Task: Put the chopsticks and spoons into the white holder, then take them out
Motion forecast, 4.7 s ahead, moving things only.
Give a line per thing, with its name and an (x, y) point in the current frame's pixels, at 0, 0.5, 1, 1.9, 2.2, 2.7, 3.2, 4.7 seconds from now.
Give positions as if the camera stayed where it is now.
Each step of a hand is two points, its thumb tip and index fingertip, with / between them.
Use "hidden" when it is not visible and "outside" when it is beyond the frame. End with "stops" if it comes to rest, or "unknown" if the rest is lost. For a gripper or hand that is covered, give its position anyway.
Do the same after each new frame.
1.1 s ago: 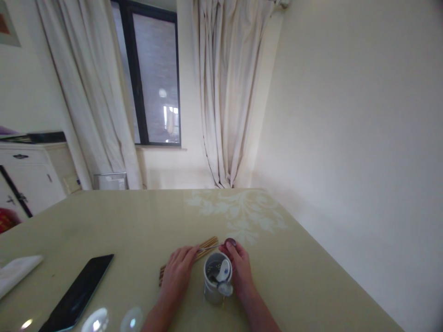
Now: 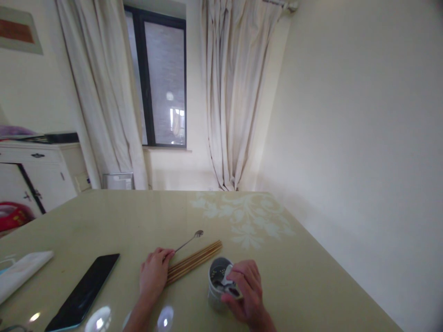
metal spoon with larger bowl: (225, 287) (224, 279) (225, 281) (223, 281) (226, 280) (235, 251) (219, 253) (186, 250)
left hand: (169, 252)/(172, 253) (169, 252)/(174, 253) (170, 254)/(174, 255) (207, 264)/(214, 259) (207, 265)/(210, 261) (208, 263)/(218, 259) (199, 259)/(210, 257) (168, 248)/(172, 247)
right hand: (220, 301)/(224, 281) (222, 283)/(227, 277) (233, 279)/(227, 275) (222, 279)/(219, 276) (222, 285)/(224, 275) (251, 246)/(248, 250) (236, 247)/(229, 252) (232, 265)/(231, 263)

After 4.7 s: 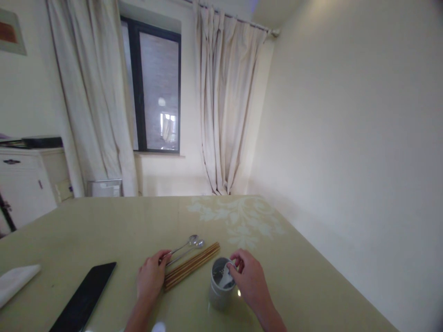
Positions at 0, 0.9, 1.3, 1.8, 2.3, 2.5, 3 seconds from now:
white ceramic soup spoon: (226, 275) (241, 244) (220, 248) (209, 250) (176, 245) stops
left hand: (166, 254)/(169, 253) (168, 255)/(171, 255) (173, 256)/(180, 248) (183, 263)/(196, 253) (157, 259)/(166, 253) stops
right hand: (231, 264)/(229, 262) (251, 235)/(249, 237) (231, 242)/(228, 246) (227, 247)/(223, 252) (228, 249)/(223, 257) stops

